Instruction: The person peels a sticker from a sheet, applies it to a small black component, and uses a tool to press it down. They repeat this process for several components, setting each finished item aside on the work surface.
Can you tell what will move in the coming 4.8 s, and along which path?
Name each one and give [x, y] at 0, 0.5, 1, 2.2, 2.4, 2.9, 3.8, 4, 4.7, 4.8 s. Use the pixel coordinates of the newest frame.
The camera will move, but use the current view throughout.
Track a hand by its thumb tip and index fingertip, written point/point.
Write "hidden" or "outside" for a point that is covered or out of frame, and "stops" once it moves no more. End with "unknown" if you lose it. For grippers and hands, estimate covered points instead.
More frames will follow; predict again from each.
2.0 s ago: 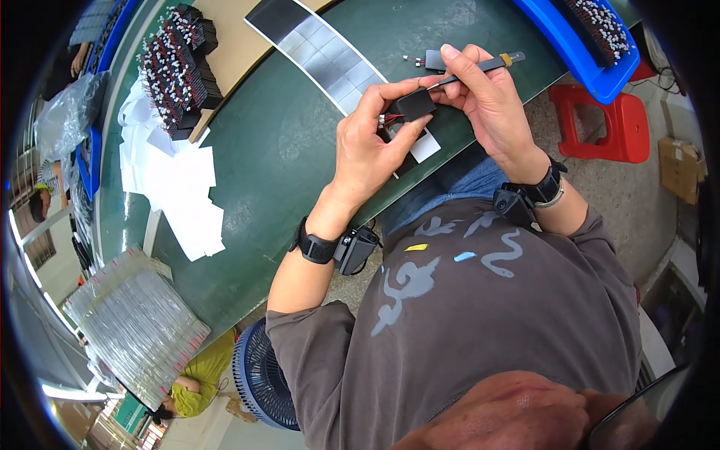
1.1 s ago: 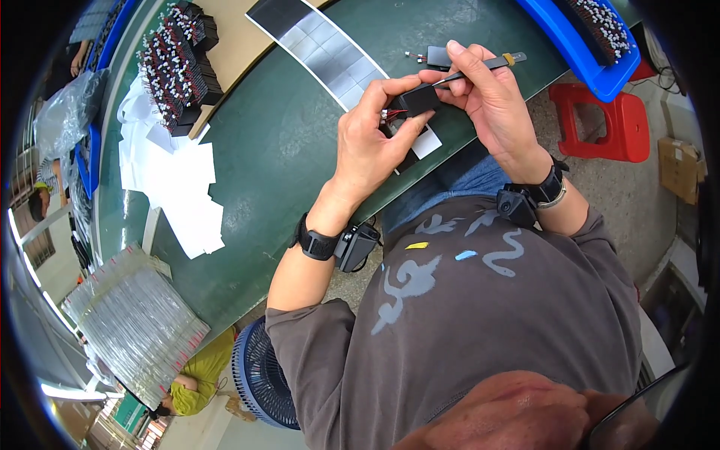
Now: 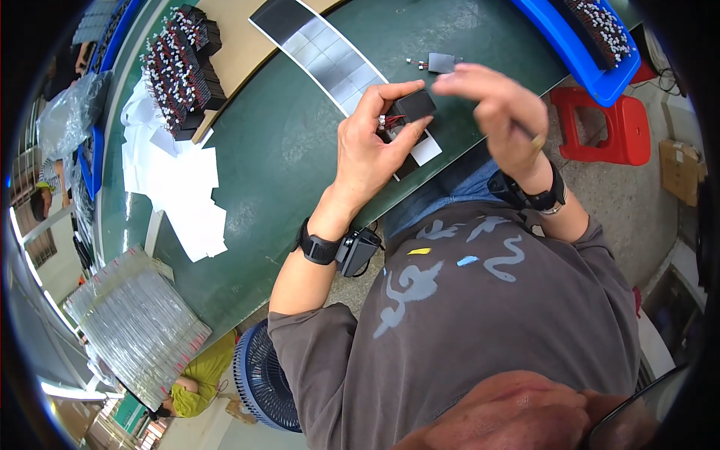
black tweezers with yellow band: [515, 124] [472, 115] [527, 92] [468, 143] [468, 144] [466, 148] [475, 79] stops
stack of black wired components: [413, 108] [408, 109] [390, 94] [395, 88] [395, 88] [394, 89] [409, 104] stops
small black wired component: [416, 106] [413, 105] [441, 60] stops
small black wired component: hidden hidden [394, 90] [397, 85] [397, 84] [397, 85] [412, 101] stops
black square sticker: hidden hidden [403, 163] [403, 163] [403, 163] [404, 165] [411, 101] stops
left hand: [424, 122]/[410, 90] [420, 122]/[404, 93] [410, 106]/[387, 84] [409, 100]/[386, 78] [409, 98]/[387, 78] [411, 101]/[388, 80] [415, 115]/[404, 86] stops
right hand: [469, 95]/[459, 86] [440, 119]/[436, 101] [479, 68]/[479, 52] [429, 148]/[447, 145] [428, 149]/[447, 146] [429, 151]/[446, 149] [458, 59]/[468, 83] [459, 60]/[466, 84] stops

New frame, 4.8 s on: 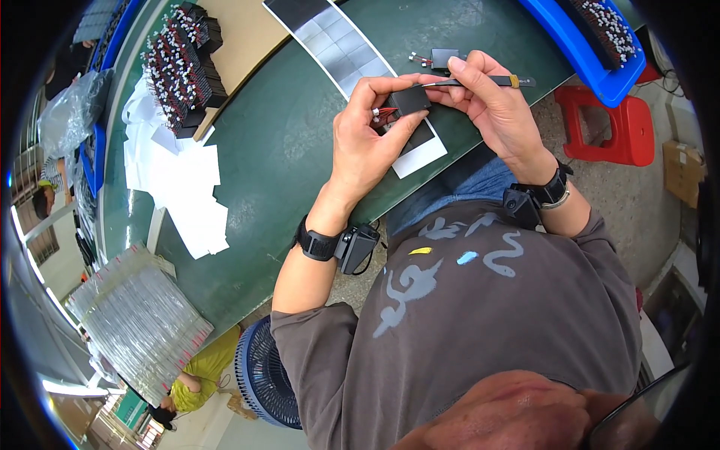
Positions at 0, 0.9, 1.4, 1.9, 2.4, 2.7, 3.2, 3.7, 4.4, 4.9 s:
black tweezers with yellow band: [480, 81] [475, 114] [512, 84] [497, 112] [479, 114] [481, 121] [480, 115] [500, 167] [479, 75] [479, 75]
stack of black wired components: [407, 102] [406, 101] [405, 100] [401, 87] [400, 89] [401, 89] [401, 89] [404, 92] [411, 100] [410, 99]
small black wired component: [411, 100] [410, 98] [447, 59] stops
black square sticker: hidden hidden hidden [422, 135] [422, 135] [422, 135] [422, 135] [421, 162] [414, 97] [413, 97]
right hand: [460, 63]/[467, 85] [435, 113]/[432, 96] [477, 65]/[477, 55] [452, 108]/[456, 115] [435, 113]/[458, 116] [438, 122]/[457, 122] [438, 115]/[458, 116] [456, 154]/[470, 151] [459, 57]/[465, 80] [458, 57]/[465, 81]

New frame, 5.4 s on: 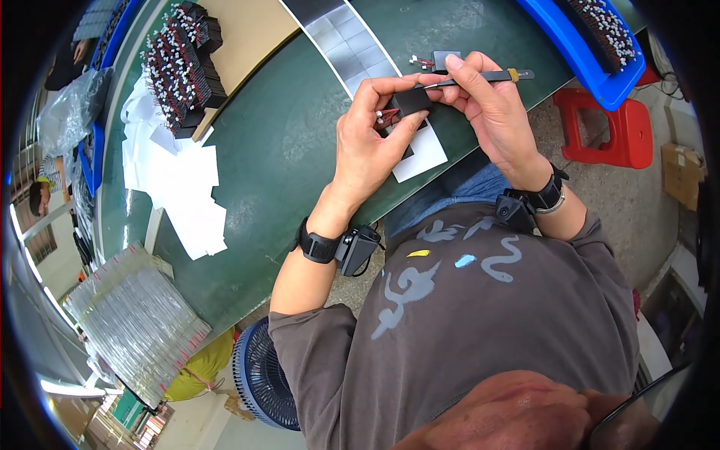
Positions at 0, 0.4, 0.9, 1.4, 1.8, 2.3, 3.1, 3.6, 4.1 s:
black tweezers with yellow band: [480, 79] [481, 79] [478, 151] [509, 114] [532, 86] [454, 117] [446, 122] [493, 112] [458, 129]
stack of black wired components: [409, 102] [409, 103] [402, 106] [406, 103] [390, 92] [388, 85] [386, 83] [396, 89] [393, 86]
small black wired component: [413, 100] [413, 101] [406, 102] [438, 77] [434, 37] stops
left hand: [421, 116]/[408, 88] [421, 117]/[406, 88] [421, 116]/[396, 76] [420, 116]/[390, 62] [407, 103]/[375, 60] [406, 95]/[380, 61] [403, 93]/[380, 59] [411, 104]/[375, 54] [408, 103]/[368, 49]
right hand: [454, 62]/[462, 84] [452, 63]/[461, 84] [436, 116]/[429, 95] [456, 90]/[458, 75] [490, 71]/[484, 56] [409, 127]/[424, 133] [403, 127]/[421, 130] [454, 111]/[462, 112] [417, 135]/[435, 138]

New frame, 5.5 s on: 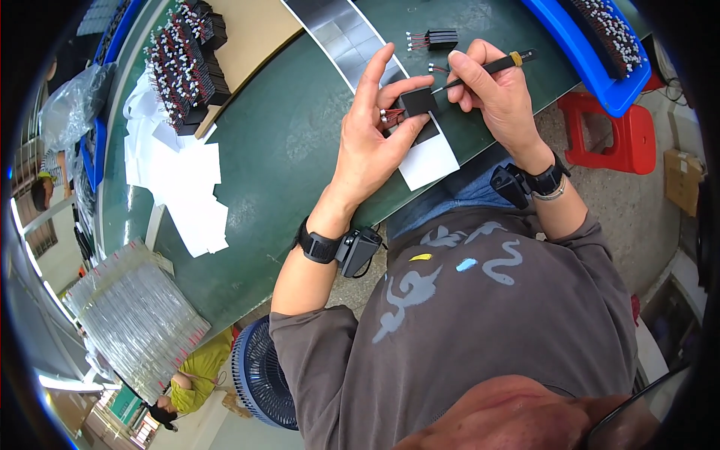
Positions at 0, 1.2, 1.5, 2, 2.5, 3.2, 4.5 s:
black tweezers with yellow band: hidden hidden [526, 91] [494, 130] [500, 94] [483, 84] [501, 52]
stack of black wired components: [415, 103] [416, 107] [413, 106] [417, 110] [412, 103] [400, 93] [389, 87]
small black wired component: [419, 101] [419, 105] [415, 104] [440, 103] [458, 74] [436, 68] hidden
small black wired component: hidden hidden hidden hidden [415, 101] [402, 91] [390, 84]
left hand: [422, 119]/[387, 48] [428, 125]/[395, 57] [424, 124]/[392, 58] [423, 125]/[388, 52] [421, 119]/[385, 52] [411, 106]/[377, 50] [404, 97]/[370, 51]

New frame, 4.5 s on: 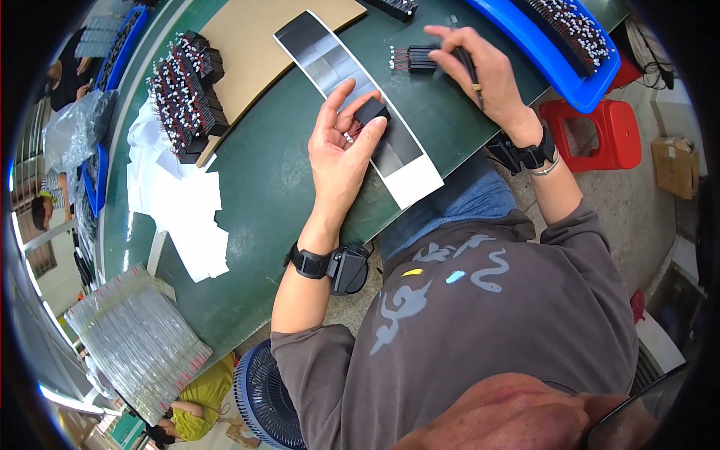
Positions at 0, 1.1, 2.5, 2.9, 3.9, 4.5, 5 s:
black tweezers with yellow band: [469, 70] [488, 125] [477, 134] [511, 140] [474, 90] stops
stack of black wired components: [370, 114] [406, 120] [405, 120] [407, 124] stops
small black wired component: [371, 111] [408, 118] [407, 118] [409, 121] stops
black square sticker: hidden [427, 159] [427, 159] [437, 168] [414, 123] stops
left hand: [384, 122]/[352, 82] [419, 133]/[405, 93] [418, 134]/[383, 78] [415, 138]/[381, 80] stops
right hand: [439, 61]/[449, 55] [446, 135]/[457, 135] [442, 143]/[455, 143] [472, 147]/[482, 151] [447, 81]/[457, 101] [443, 83]/[455, 101] [439, 85]/[451, 100]

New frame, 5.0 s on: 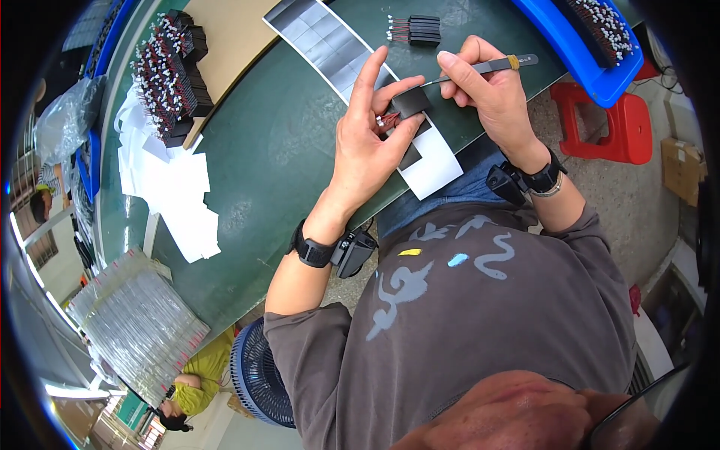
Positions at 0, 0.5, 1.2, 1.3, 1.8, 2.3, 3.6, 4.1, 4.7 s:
black tweezers with yellow band: [484, 67] [484, 69] [473, 128] [476, 117] [485, 77] [512, 89] [504, 123] [478, 56] [475, 60]
stack of black wired components: [409, 103] [410, 104] [403, 110] [404, 107] [414, 102] [392, 92] [403, 97] stops
small black wired component: [412, 101] [412, 101] [404, 107] [409, 103] [437, 53] [422, 40] stops
black square sticker: hidden hidden hidden hidden [406, 156] [406, 156] [414, 150] [410, 95] [406, 98]
left hand: [418, 122]/[379, 52] [418, 121]/[379, 51] [422, 124]/[382, 49] [418, 115]/[376, 42] [421, 118]/[390, 50] [407, 108]/[376, 49] [408, 114]/[378, 49] stops
right hand: [444, 61]/[456, 78] [443, 62]/[455, 79] [439, 113]/[429, 107] [434, 99]/[421, 98] [459, 52]/[455, 40] [485, 74]/[475, 75] [454, 117]/[466, 125] [445, 49]/[454, 69] [437, 53]/[448, 71]

